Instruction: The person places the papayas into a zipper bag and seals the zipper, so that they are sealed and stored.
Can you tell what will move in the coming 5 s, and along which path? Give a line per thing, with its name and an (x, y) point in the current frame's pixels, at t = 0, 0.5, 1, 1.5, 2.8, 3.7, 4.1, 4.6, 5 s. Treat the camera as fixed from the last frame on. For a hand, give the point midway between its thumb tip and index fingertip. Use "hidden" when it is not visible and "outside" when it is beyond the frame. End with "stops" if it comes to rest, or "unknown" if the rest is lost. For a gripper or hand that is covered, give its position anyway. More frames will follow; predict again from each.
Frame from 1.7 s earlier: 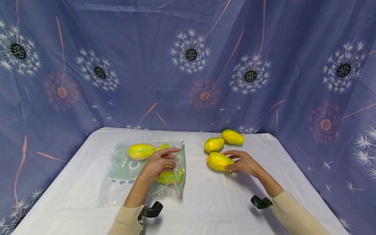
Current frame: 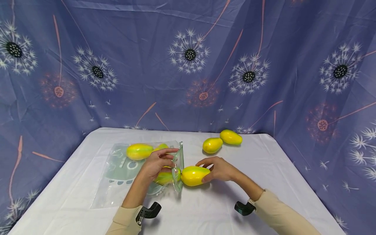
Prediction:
yellow papaya: (196, 176) (192, 176) (190, 175) (187, 174) (176, 175) (167, 176) stops
right hand: (200, 176) (196, 175) (193, 174) (190, 174) (186, 176) (179, 179) (180, 177) (197, 157) (212, 140)

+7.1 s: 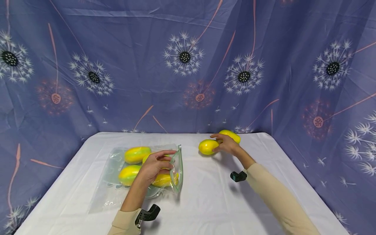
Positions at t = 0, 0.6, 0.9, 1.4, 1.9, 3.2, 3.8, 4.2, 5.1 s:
yellow papaya: (209, 147) (206, 148) (205, 149) (205, 150) (200, 156) (193, 176) (190, 177) (185, 175) (177, 175)

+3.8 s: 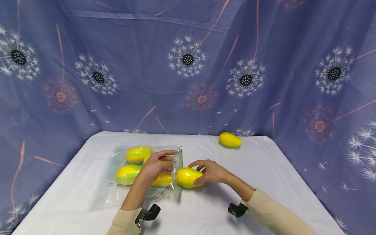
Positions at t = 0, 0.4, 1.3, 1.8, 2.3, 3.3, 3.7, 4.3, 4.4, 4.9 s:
yellow papaya: (190, 178) (186, 176) (178, 175) (179, 174) (178, 174) (171, 178) (170, 177) (165, 181) stops
right hand: (191, 177) (189, 177) (183, 175) (187, 176) (186, 177) (178, 179) (180, 180) (177, 182) (177, 182) (200, 163)

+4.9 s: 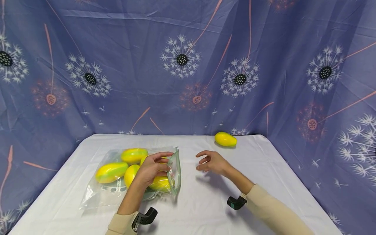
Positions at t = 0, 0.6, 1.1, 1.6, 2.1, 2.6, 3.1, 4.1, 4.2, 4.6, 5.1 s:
yellow papaya: (226, 140) (226, 140) (226, 140) (225, 139) (224, 139) (224, 139) (224, 140) (224, 140) (224, 140) (223, 143) (217, 147)
right hand: (196, 164) (228, 130) (237, 133) (235, 137) (232, 139) (232, 139) (232, 141) (231, 142) (231, 142) (230, 145) (224, 149)

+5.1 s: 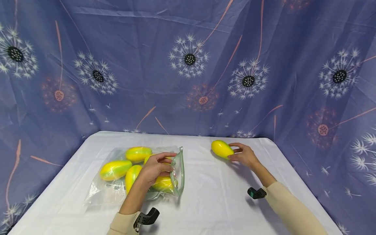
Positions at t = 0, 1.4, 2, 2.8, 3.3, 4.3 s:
yellow papaya: (222, 149) (195, 163) (183, 166) (180, 166) (178, 166) (175, 166)
right hand: (229, 151) (203, 165) (188, 168) (184, 169) (183, 169) (178, 170)

